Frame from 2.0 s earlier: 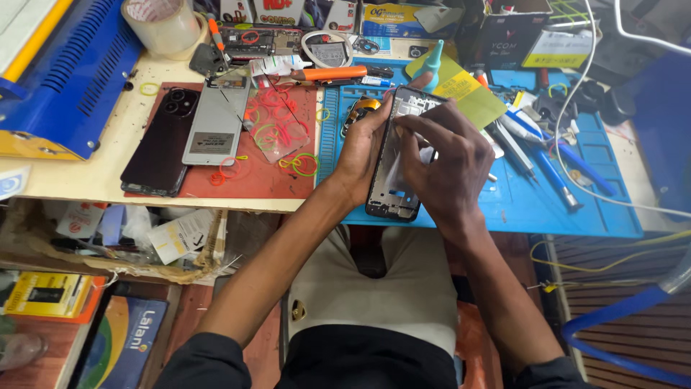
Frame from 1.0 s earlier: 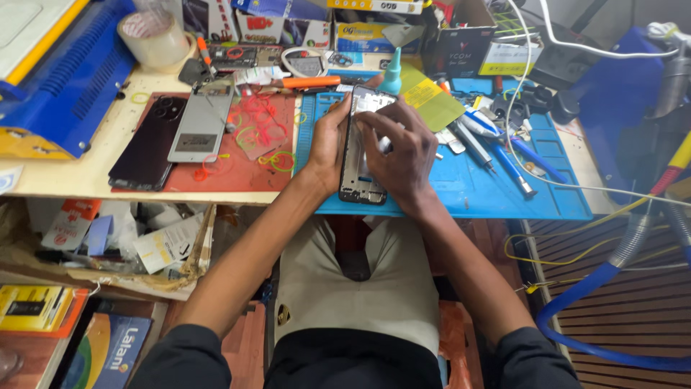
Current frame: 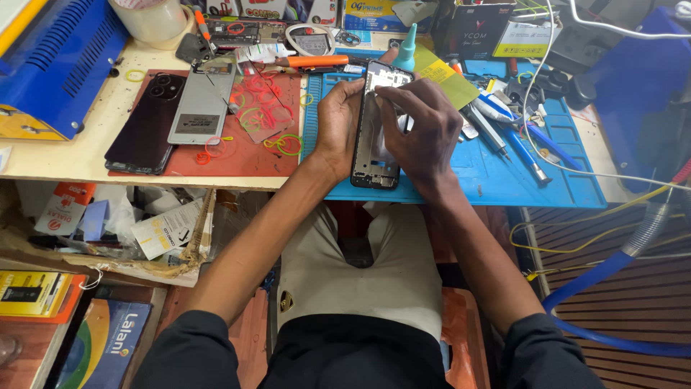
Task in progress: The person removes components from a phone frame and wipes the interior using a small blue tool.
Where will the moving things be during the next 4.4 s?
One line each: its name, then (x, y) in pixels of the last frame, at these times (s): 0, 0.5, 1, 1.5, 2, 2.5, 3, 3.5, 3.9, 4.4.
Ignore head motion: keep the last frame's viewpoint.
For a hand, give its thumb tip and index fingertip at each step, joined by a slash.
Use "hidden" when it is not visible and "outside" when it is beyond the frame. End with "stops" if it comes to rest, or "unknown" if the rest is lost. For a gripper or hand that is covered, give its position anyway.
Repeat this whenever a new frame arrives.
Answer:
right hand: (384, 100)/(382, 89) (381, 100)/(378, 88) (379, 104)/(374, 94) (380, 106)/(375, 98) (378, 104)/(373, 96) (372, 108)/(371, 100) (377, 107)/(374, 101) (379, 111)/(374, 103) (380, 106)/(377, 97) (382, 104)/(380, 93)

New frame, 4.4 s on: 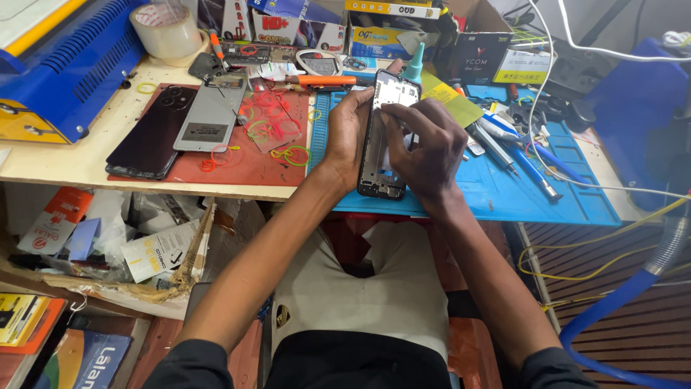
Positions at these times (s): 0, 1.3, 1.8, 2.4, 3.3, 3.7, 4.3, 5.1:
right hand: (389, 117)/(387, 106) (382, 121)/(380, 110) (380, 122)/(378, 113) (383, 125)/(380, 113) (390, 120)/(384, 109) (387, 117)/(387, 106) (384, 129)/(380, 122) (385, 121)/(383, 113)

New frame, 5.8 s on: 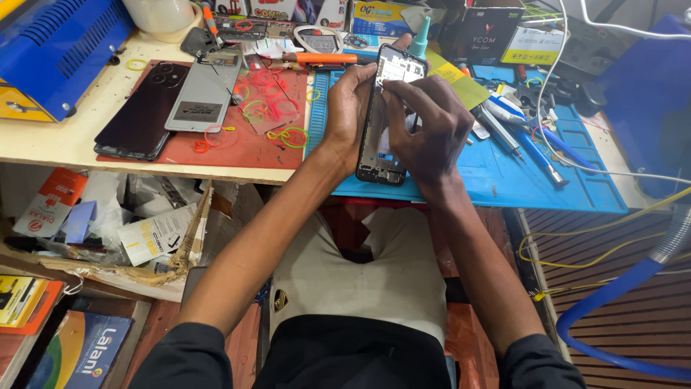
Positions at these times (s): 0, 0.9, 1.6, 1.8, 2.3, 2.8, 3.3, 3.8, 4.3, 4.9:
right hand: (392, 94)/(389, 82) (383, 106)/(380, 97) (391, 98)/(388, 87) (390, 96)/(388, 87) (385, 99)/(384, 90) (381, 102)/(382, 93) (380, 110)/(381, 99) (379, 114)/(377, 105) (379, 116)/(377, 107) (396, 100)/(393, 88)

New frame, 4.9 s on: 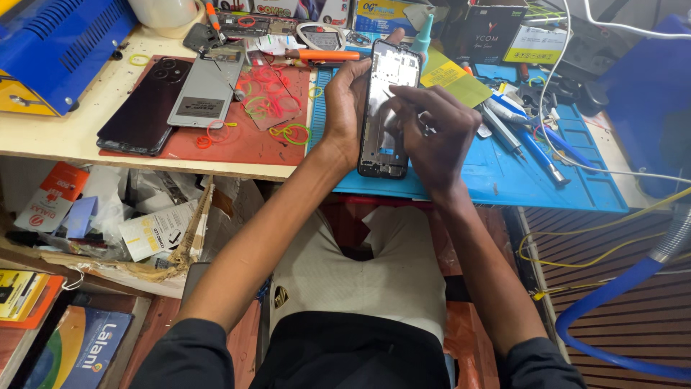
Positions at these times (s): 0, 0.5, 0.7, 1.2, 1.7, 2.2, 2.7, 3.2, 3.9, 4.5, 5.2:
thin metal scalpel: (406, 111) (404, 112) (405, 112) (407, 111) (392, 112) (390, 110) (386, 116) hidden hidden hidden (411, 95)
left hand: (365, 62)/(400, 37) (363, 61)/(401, 37) (366, 62)/(405, 36) (366, 64)/(405, 41) (369, 63)/(408, 40) (369, 63)/(406, 40) (365, 63)/(403, 39) (356, 62)/(390, 32) (387, 58)/(404, 40) (389, 58)/(402, 69) (405, 72)/(399, 81)
right hand: (397, 98)/(394, 86) (388, 104)/(400, 80) (387, 103)/(394, 89) (392, 105)/(394, 89) (386, 104)/(386, 94) (385, 105)/(384, 93) (381, 112)/(380, 101) (379, 121)/(376, 114) (405, 88)/(412, 77) (408, 89)/(415, 73) (405, 89)/(407, 79)

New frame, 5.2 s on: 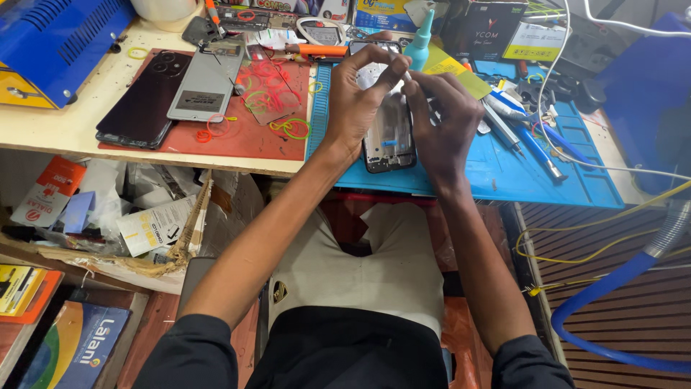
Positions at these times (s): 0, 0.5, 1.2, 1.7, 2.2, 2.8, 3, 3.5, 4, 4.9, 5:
black phone frame with exposed silver interior: (384, 110) (382, 109) (389, 116) (393, 136) (394, 142) (391, 123) (390, 123) (390, 125) (395, 140) (390, 130) (391, 130)
thin metal scalpel: (413, 89) (411, 85) (409, 74) (411, 140) (402, 146) (405, 121) (405, 120) (405, 124) (418, 129) (414, 135) (415, 135)
left hand: (409, 65)/(402, 74) (401, 60)/(395, 68) (410, 66)/(413, 74) (430, 96)/(426, 114) (434, 109)/(422, 125) (412, 67)/(411, 84) (412, 68)/(414, 82) (412, 72)/(416, 79) (427, 99)/(428, 105) (436, 114)/(415, 113) (436, 117)/(414, 116)
right hand: (408, 82)/(410, 73) (406, 83)/(407, 71) (410, 88)/(432, 72) (438, 73)/(425, 83) (485, 54)/(470, 65) (456, 106)/(464, 103) (448, 116)/(459, 108) (452, 107)/(461, 108) (442, 58)/(437, 40) (442, 71)/(437, 60) (439, 72)/(436, 60)

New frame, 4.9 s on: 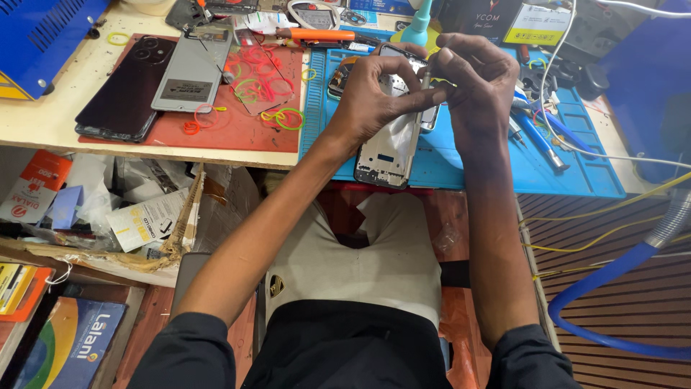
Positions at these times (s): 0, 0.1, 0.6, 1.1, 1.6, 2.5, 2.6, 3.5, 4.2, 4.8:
black phone frame with exposed silver interior: (392, 119) (393, 119) (394, 116) (394, 118) (393, 115) (395, 123) (392, 123) (396, 126) (390, 121) (374, 114)
left hand: (440, 102)/(418, 101) (441, 105)/(417, 104) (439, 105)/(414, 106) (438, 103)/(411, 105) (441, 98)/(422, 97) (434, 104)/(416, 107) (434, 106)/(416, 110) (439, 108)/(416, 114) (424, 109)/(413, 111) (424, 95)/(411, 91)
right hand: (447, 55)/(442, 43) (445, 56)/(441, 44) (435, 69)/(427, 60) (438, 62)/(425, 43) (434, 61)/(420, 46) (433, 69)/(418, 55) (429, 68)/(415, 55) (434, 73)/(419, 56) (425, 70)/(412, 59) (419, 54)/(405, 51)

